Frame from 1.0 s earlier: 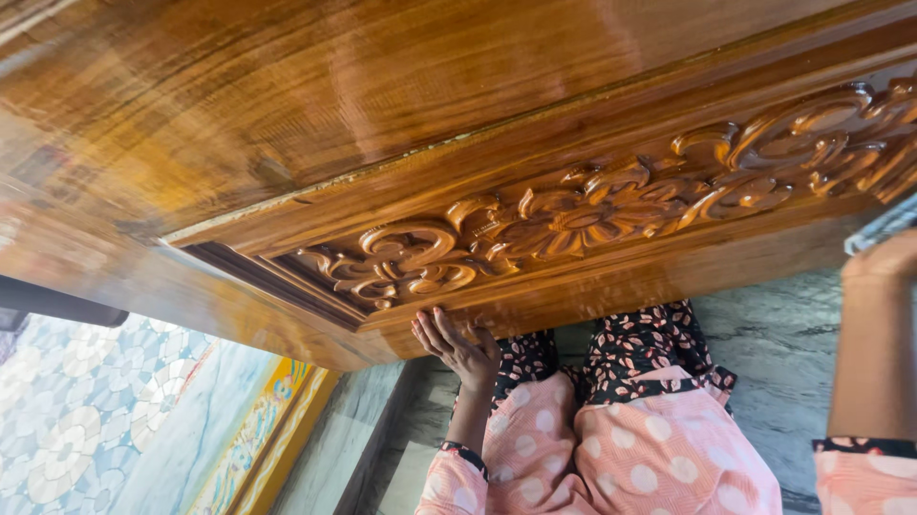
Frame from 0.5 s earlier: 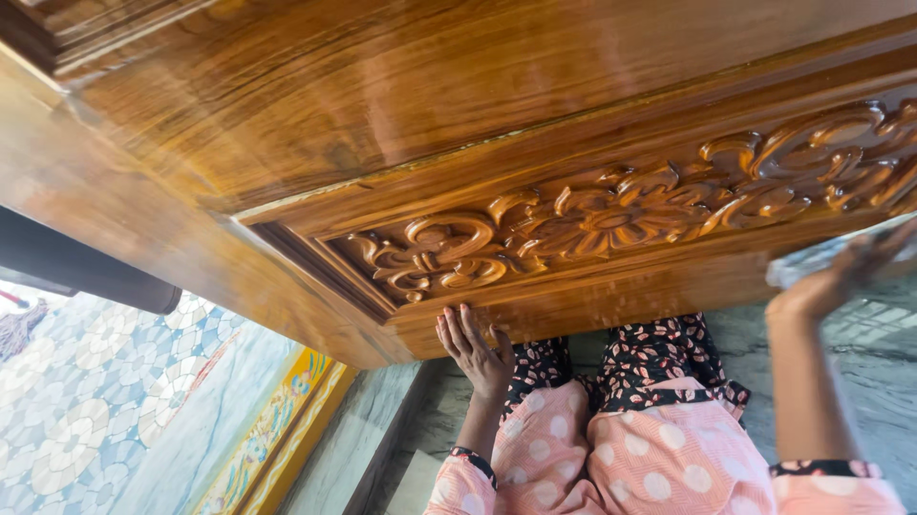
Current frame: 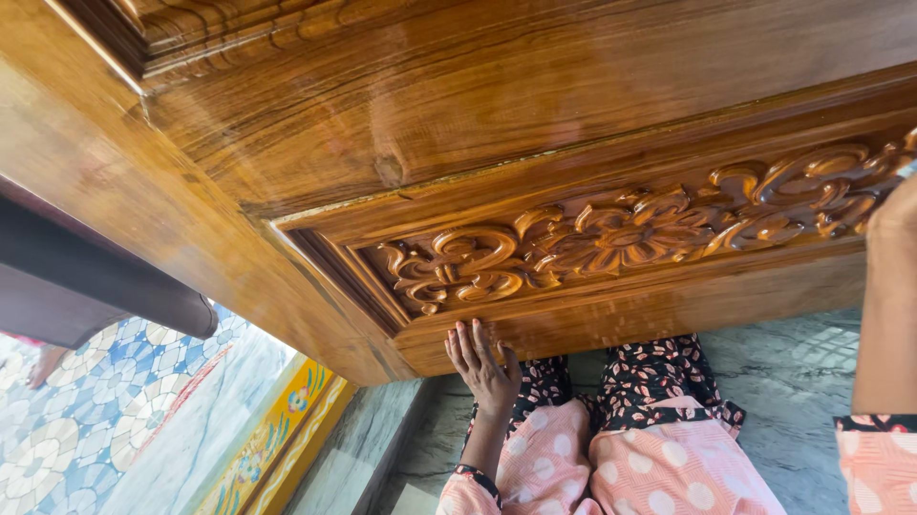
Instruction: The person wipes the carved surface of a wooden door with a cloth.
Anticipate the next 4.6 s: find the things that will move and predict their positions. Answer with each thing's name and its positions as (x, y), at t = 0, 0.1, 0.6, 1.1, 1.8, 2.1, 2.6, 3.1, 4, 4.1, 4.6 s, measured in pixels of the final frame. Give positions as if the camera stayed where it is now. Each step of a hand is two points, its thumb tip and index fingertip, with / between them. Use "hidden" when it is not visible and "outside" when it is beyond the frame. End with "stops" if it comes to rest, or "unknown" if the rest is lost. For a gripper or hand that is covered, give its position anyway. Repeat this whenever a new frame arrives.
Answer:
light blue-grey cleaning cloth: (908, 169) (873, 167) (654, 156) (489, 174) (322, 193) (523, 132) (846, 108) (684, 145) (415, 205) (366, 213) (378, 207)
left hand: (500, 344)/(473, 321) (501, 344)/(476, 322) (490, 344)/(467, 314) (482, 332)/(476, 306) (480, 335)/(474, 306) (481, 331)/(476, 305) (485, 328)/(469, 308) (483, 330)/(463, 308) (480, 336)/(470, 308) stops
right hand: outside outside/(915, 118) (579, 197)/(569, 149) unknown

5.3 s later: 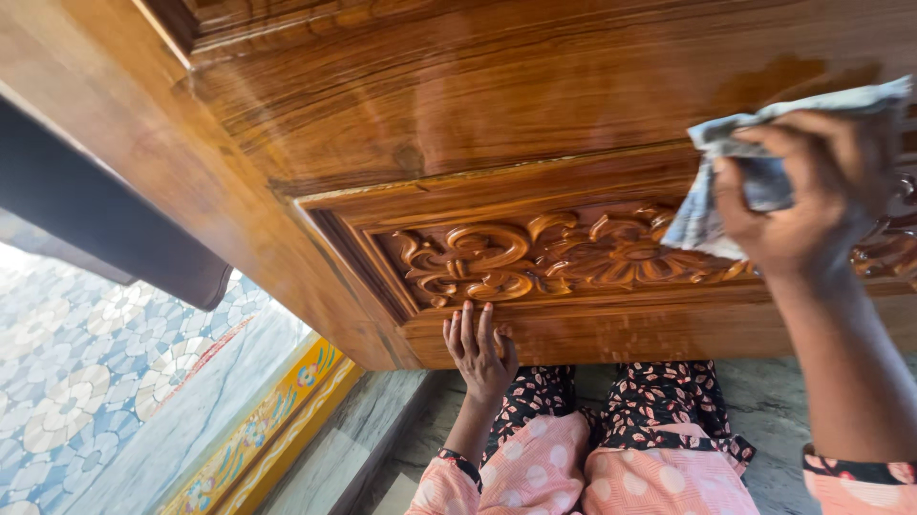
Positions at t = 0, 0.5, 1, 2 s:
light blue-grey cleaning cloth: (774, 160) outside (738, 203) (747, 192)
right hand: (737, 153)/(761, 144) (911, 195)/(916, 182) (675, 200)/(677, 178) (725, 196)/(713, 179)

